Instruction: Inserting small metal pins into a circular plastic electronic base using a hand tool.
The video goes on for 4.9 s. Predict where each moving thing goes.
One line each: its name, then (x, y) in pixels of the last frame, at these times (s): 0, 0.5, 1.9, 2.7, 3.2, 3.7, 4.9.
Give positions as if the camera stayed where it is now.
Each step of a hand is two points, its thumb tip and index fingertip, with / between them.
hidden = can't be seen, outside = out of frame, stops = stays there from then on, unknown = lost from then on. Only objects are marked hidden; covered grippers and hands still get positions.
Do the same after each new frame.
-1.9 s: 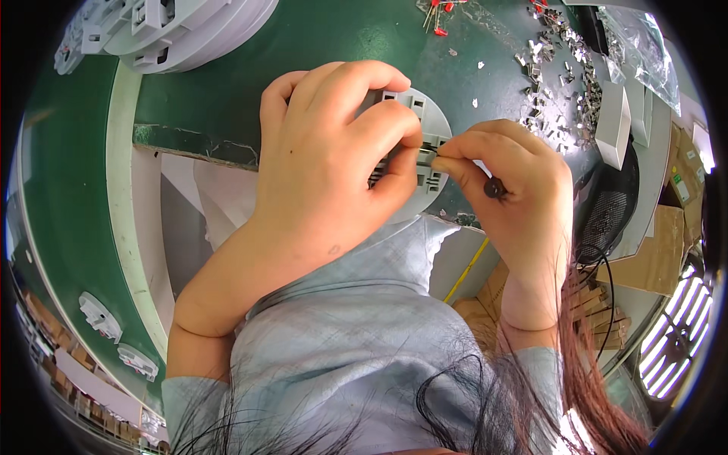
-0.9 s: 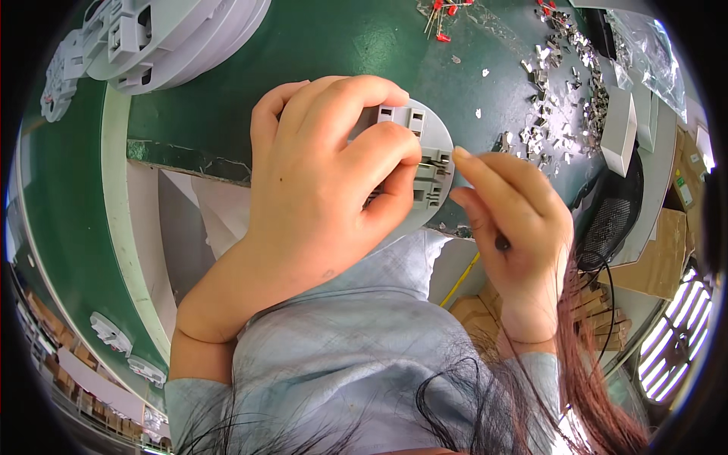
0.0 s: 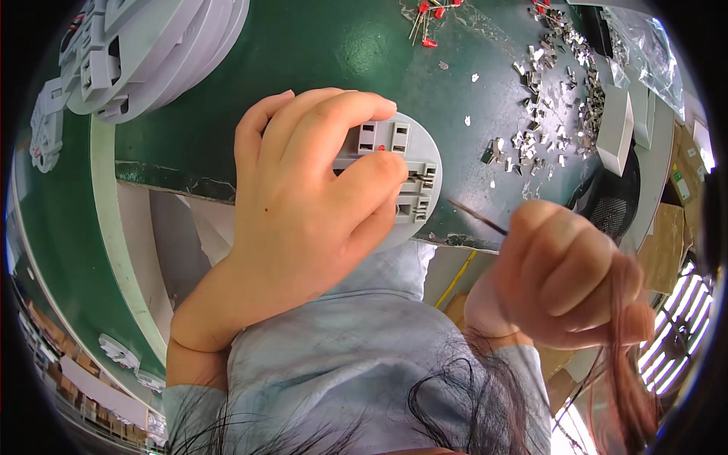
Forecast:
round grey plastic base: (389, 177) (384, 171) (114, 339) hidden hidden hidden hidden
round grey plastic base: (47, 126) (47, 126) (47, 126) (47, 126) (270, 220) (355, 129) (343, 148)
small screwdriver: (495, 226) (428, 190) hidden (540, 244) (492, 166) (520, 206) (478, 246)
small metal pin: hidden hidden hidden hidden (463, 130) (488, 152) hidden
left hand: (366, 181)/(383, 172) (368, 219)/(390, 176) (108, 321)/(103, 342) unknown
right hand: (604, 358)/(536, 321) (570, 405)/(477, 313) (625, 240)/(557, 246) (559, 318)/(538, 295) (471, 150)/(479, 139) (490, 163)/(505, 157) (424, 201)/(442, 195)

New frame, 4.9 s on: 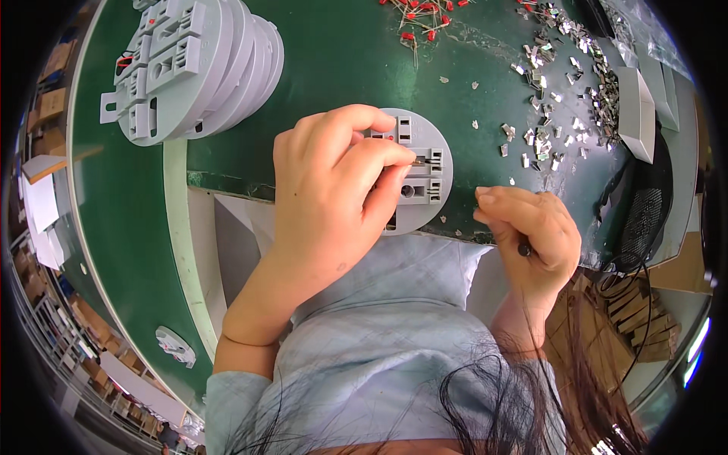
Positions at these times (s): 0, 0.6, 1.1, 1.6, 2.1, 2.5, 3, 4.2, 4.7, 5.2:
small screwdriver: (524, 248) (498, 206) (490, 205) (513, 192) (531, 181) (485, 197) (495, 205) (477, 229) (503, 179) (490, 180)
small metal pin: hidden hidden hidden hidden (504, 129) (435, 159) (453, 164) (435, 164) (437, 165) hidden
right hand: (473, 213)/(486, 203) (465, 178)/(462, 164) (471, 175)/(457, 159) (481, 204)/(442, 172) (506, 158)/(504, 146) (458, 169)/(447, 156) (457, 175)/(464, 163) (452, 180)/(465, 184) (449, 175)/(453, 159) (468, 177)/(451, 168)

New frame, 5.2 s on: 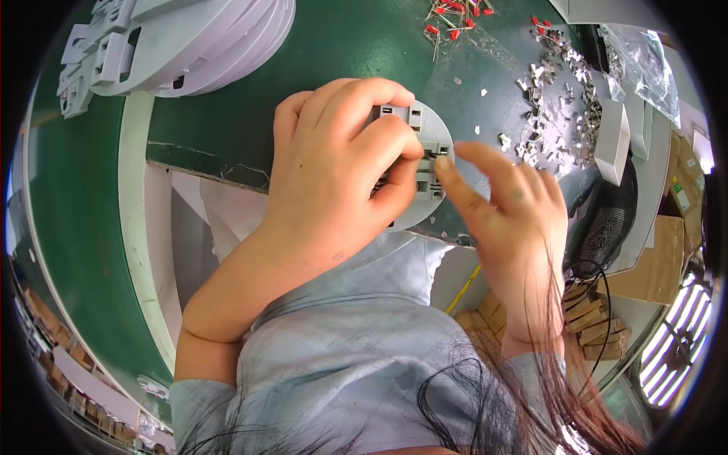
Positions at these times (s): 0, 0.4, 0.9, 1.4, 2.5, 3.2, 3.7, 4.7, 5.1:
round grey plastic base: (407, 164) (410, 162) (404, 157) (398, 162) hidden (103, 303) stops
round grey plastic base: (74, 93) (74, 93) (74, 93) (74, 93) (74, 93) (397, 151) (389, 146) (402, 143) (400, 131)
small screwdriver: (498, 190) (493, 191) (475, 173) (494, 169) (538, 156) (541, 187) (536, 193) (524, 221) (520, 198)
small metal pin: hidden hidden hidden hidden hidden (509, 144) (508, 146) (486, 179) (474, 150)
left hand: (387, 156)/(400, 153) (389, 162)/(401, 158) (386, 170)/(402, 160) (381, 243)/(414, 159) (92, 176)/(51, 173) (414, 202)/(442, 108) (415, 29)/(416, 21) (398, 139)/(402, 131) (399, 139)/(408, 120)
right hand: (462, 181)/(451, 171) (643, 295)/(563, 278) (612, 332)/(544, 263) (628, 329)/(588, 257) (516, 137)/(517, 125) (513, 139)/(522, 128) (502, 145)/(518, 136) (478, 180)/(495, 174) (474, 161)/(483, 143)

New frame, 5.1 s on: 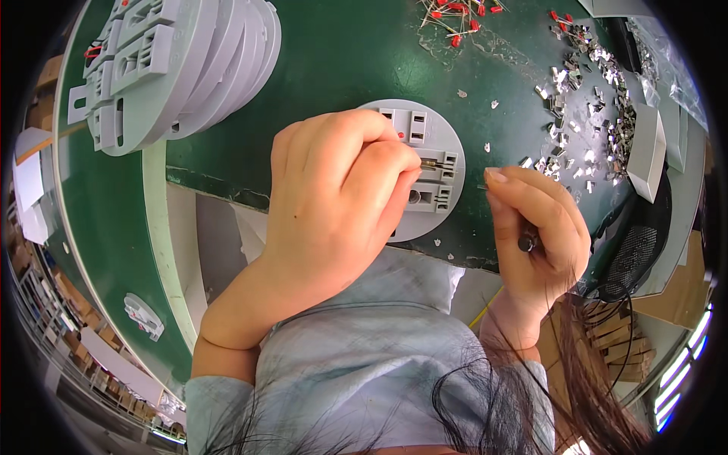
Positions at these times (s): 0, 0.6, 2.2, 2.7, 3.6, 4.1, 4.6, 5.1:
round grey plastic base: (403, 171) (419, 151) (404, 157) (407, 158) (407, 190) (403, 185) (406, 184) (410, 187)
small screwdriver: (528, 241) (520, 216) hidden (486, 198) (542, 227) (502, 233) (495, 237) (476, 257)
small metal pin: (483, 187) (477, 167) (459, 156) (448, 149) hidden hidden hidden hidden
small metal pin: hidden hidden hidden hidden (502, 182) (458, 190) (444, 196) (446, 190)
left hand: (405, 174)/(410, 161) (396, 164)/(407, 154) (393, 156)/(402, 148) (396, 159)/(406, 151) (399, 181)/(401, 175) (389, 182)/(397, 177) stops
right hand: (485, 195)/(491, 183) (491, 179)/(493, 164) (493, 169)/(472, 143) (476, 176)/(456, 142) (512, 184)/(510, 176) (452, 199)/(466, 186) (445, 204)/(457, 194) (461, 207)/(479, 221)

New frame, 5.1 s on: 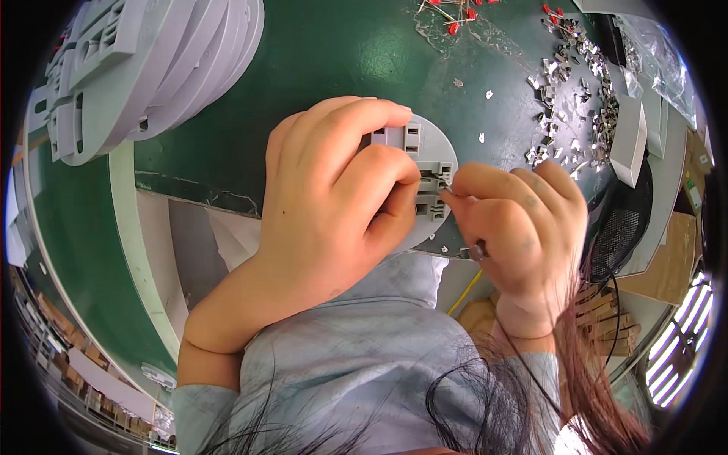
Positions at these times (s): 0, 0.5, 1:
small screwdriver: (478, 250) (511, 217) (487, 223)
right hand: (457, 201)/(481, 214) (465, 191)/(469, 183) (467, 191)/(458, 178)

